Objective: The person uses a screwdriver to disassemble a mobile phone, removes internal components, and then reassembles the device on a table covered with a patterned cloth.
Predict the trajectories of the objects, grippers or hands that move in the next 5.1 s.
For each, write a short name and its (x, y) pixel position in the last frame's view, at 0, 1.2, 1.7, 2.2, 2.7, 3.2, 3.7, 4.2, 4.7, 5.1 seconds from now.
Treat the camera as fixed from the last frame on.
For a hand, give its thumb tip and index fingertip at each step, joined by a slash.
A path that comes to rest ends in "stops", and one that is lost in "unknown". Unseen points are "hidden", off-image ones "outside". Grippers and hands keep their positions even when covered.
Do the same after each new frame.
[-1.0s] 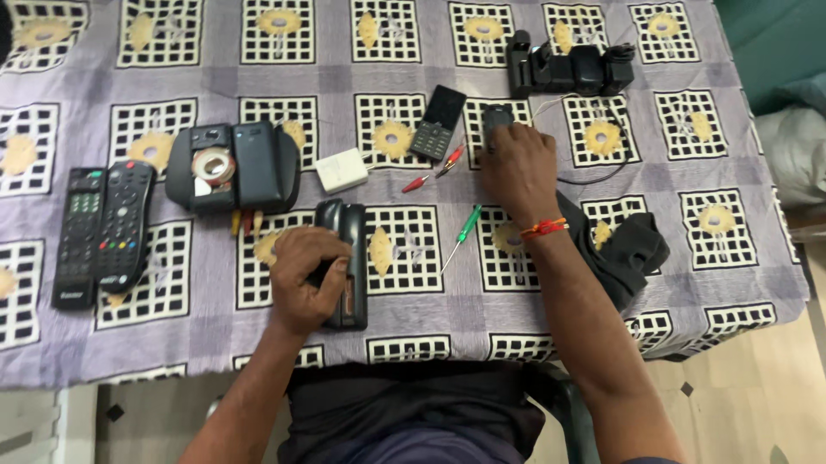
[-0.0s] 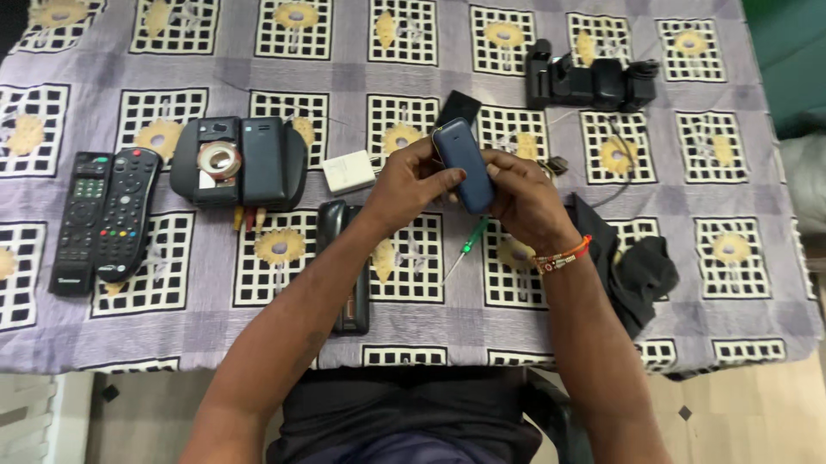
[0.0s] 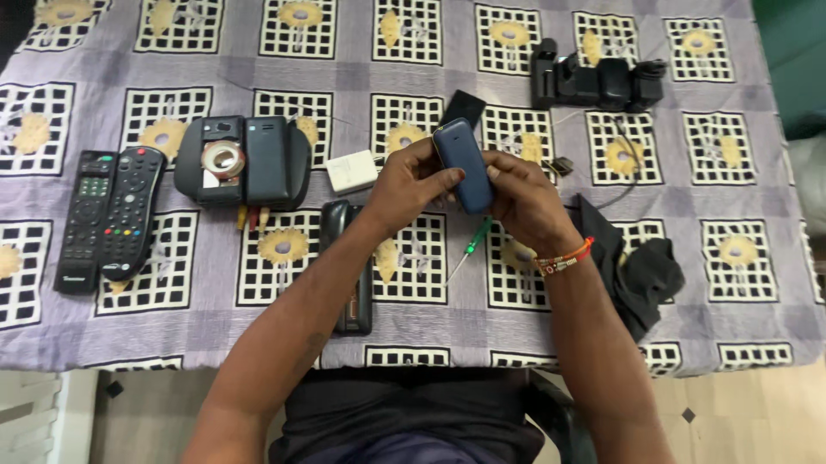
blue phone with yellow side stripe: (463, 165) (448, 186) (437, 175) (446, 185) (448, 196) (446, 190) (446, 176) (431, 180) (536, 115) (528, 118)
black keypad phone: (460, 112) (460, 112) (460, 112) (460, 112) (460, 112) (460, 112) (460, 112) (460, 112) (460, 112) (450, 149)
left hand: (461, 174)/(464, 157) (437, 175)/(435, 148) (433, 176)/(427, 148) (446, 190)/(446, 178) (454, 205)/(445, 195) (448, 201)/(443, 184) (439, 186)/(439, 168) (424, 177)/(429, 136) (450, 160)/(437, 129) (456, 151)/(435, 110)
right hand: (491, 170)/(466, 161) (469, 187)/(440, 174) (459, 205)/(442, 182) (468, 193)/(459, 178) (466, 200)/(463, 187) (473, 195)/(461, 177) (475, 178)/(462, 170) (448, 209)/(444, 175) (532, 142)/(547, 109) (520, 149)/(528, 118)

